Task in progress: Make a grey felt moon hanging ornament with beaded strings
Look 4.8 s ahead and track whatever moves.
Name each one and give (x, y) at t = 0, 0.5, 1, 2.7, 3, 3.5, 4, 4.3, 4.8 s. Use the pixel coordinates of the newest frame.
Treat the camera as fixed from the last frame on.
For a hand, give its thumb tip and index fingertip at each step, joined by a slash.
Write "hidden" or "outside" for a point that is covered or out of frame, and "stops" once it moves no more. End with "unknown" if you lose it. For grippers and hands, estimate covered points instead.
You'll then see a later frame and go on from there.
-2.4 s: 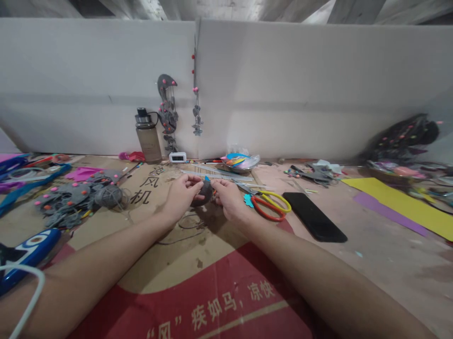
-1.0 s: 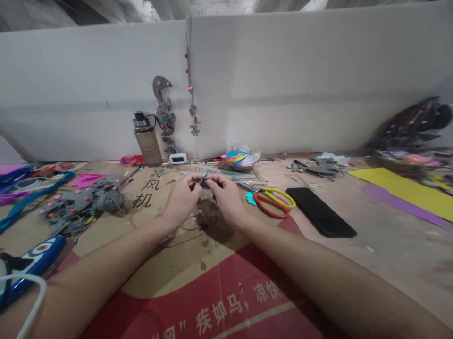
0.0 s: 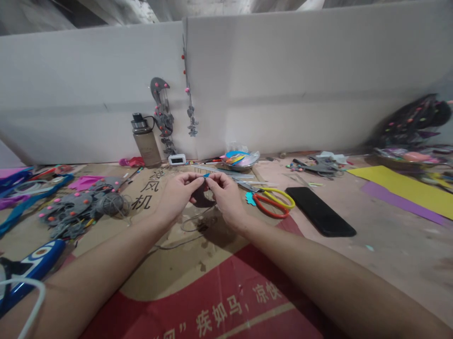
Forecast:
grey felt moon piece with blue tip: (203, 186) (181, 175) (142, 152) (178, 170) (178, 170) (178, 170) (177, 168) (179, 166) (187, 171)
blue hot glue gun: hidden hidden (213, 184) hidden (204, 169) (203, 169) (215, 166) (213, 185) hidden
grey yarn string: (191, 229) (186, 232) (158, 246) (183, 241) stops
left hand: (205, 178)/(206, 179) (186, 166)/(185, 168) (137, 145)/(141, 144) (181, 163)/(180, 164) (183, 164)/(181, 165) (183, 164)/(181, 165) (179, 162)/(178, 163) (181, 166)/(182, 162) (187, 171)/(188, 163)
right hand: (207, 178)/(208, 180) (200, 185)/(200, 189) (178, 235)/(185, 235) unknown

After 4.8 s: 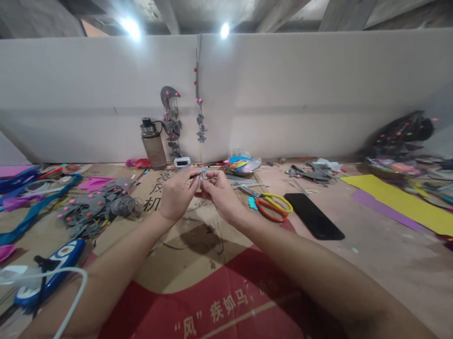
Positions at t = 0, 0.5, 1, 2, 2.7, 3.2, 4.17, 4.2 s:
grey felt moon piece with blue tip: (201, 179) (203, 178) (204, 179) (204, 179) (205, 179) (210, 180) (202, 181) (201, 181)
left hand: (200, 179)/(202, 172) (204, 173)/(203, 171) (205, 175)/(203, 172) (200, 180)/(207, 172) (203, 179)/(203, 176) (210, 180)/(207, 179) (205, 176)/(204, 176) (205, 175)/(203, 176)
right hand: (201, 181)/(208, 176) (208, 175)/(207, 178) (208, 174)/(207, 179) (205, 180)/(205, 184) (207, 179)/(207, 180) (213, 178)/(213, 181) stops

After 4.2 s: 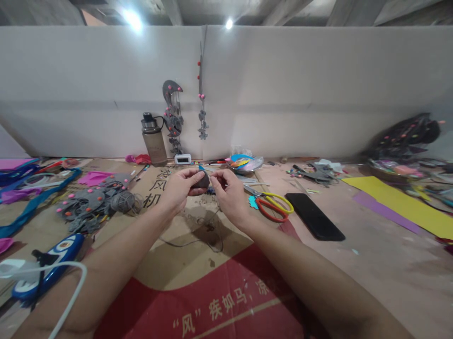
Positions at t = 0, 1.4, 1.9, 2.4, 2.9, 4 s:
grey felt moon piece with blue tip: (202, 179) (189, 179) stops
blue hot glue gun: (212, 190) (223, 169) (218, 172) (217, 173) (217, 173) (221, 172)
left hand: (206, 173)/(204, 173) (195, 174)/(192, 176) stops
right hand: (212, 178)/(211, 178) (223, 184)/(222, 171) (219, 185)/(218, 170) (219, 186)/(218, 173) (219, 186)/(218, 174) (224, 186)/(221, 173)

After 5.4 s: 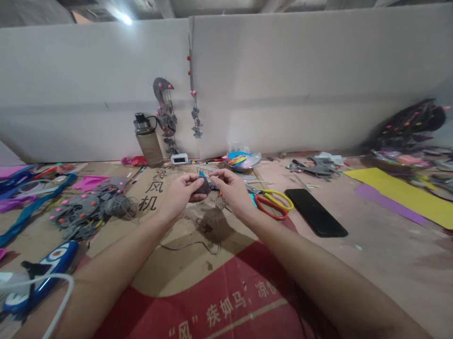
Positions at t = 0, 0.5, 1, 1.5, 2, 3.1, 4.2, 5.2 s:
grey felt moon piece with blue tip: (202, 186) (205, 184) (205, 186) (204, 192) (207, 198) (185, 173) (158, 176) (187, 181)
blue hot glue gun: (214, 187) (214, 187) (214, 187) (214, 187) (214, 187) (214, 187) (214, 187) (230, 167)
grey yarn string: (199, 242) (199, 242) (198, 243) (199, 242) (200, 241) (196, 242) hidden (209, 256)
left hand: (206, 179)/(205, 181) (206, 178)/(206, 181) (206, 178)/(207, 180) (208, 181)/(206, 185) (209, 188)/(208, 187) (185, 167)/(187, 169) (158, 168)/(161, 171) (190, 175)/(189, 175)
right hand: (212, 177)/(210, 177) (212, 178)/(209, 177) (213, 180)/(208, 177) (204, 193)/(203, 183) (210, 194)/(202, 185) (207, 190)/(205, 194) unknown

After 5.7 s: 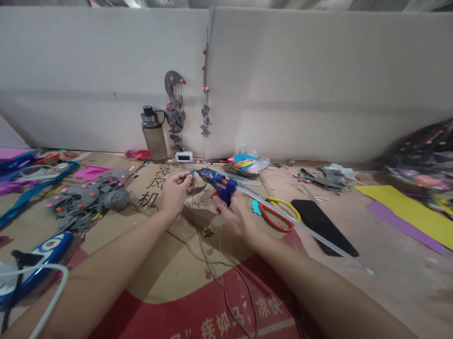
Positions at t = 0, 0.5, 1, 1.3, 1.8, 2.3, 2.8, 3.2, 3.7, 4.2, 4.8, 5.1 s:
grey felt moon piece with blue tip: (191, 181) (193, 183) (194, 182) (193, 181) (194, 179) (205, 184) (210, 188) (212, 189) (212, 189) (216, 189) (214, 191) (212, 190)
blue hot glue gun: (230, 177) (218, 186) (217, 185) (220, 185) (228, 185) (252, 191) stops
left hand: (194, 174)/(194, 174) (196, 177)/(195, 176) (196, 178)/(196, 176) (196, 177)/(195, 176) (196, 175)/(195, 174) (207, 181)/(207, 179) (211, 182)/(210, 181) (214, 183)/(214, 183) (213, 182)/(211, 183) (215, 184)/(214, 185) (215, 184)/(214, 187) (213, 184)/(210, 183)

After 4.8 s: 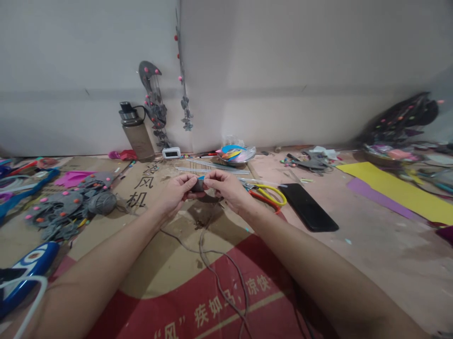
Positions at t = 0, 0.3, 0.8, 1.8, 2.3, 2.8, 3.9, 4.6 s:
grey felt moon piece with blue tip: (199, 186) (196, 185) (201, 186) (193, 176) (168, 163) hidden (196, 175) (202, 180)
grey yarn string: (202, 252) (201, 252) (200, 251) (197, 242) (189, 232) (171, 223) (189, 230) (187, 230)
left hand: (199, 178)/(200, 182) (197, 178)/(195, 178) (207, 188)/(203, 182) (188, 170)/(185, 170) (156, 152)/(154, 151) unknown
right hand: (205, 180)/(206, 182) (199, 182)/(203, 184) (201, 181)/(205, 185) (196, 188)/(196, 190) (193, 196)/(194, 199) (185, 215)/(183, 219) (200, 177)/(204, 173) (207, 176)/(206, 179)

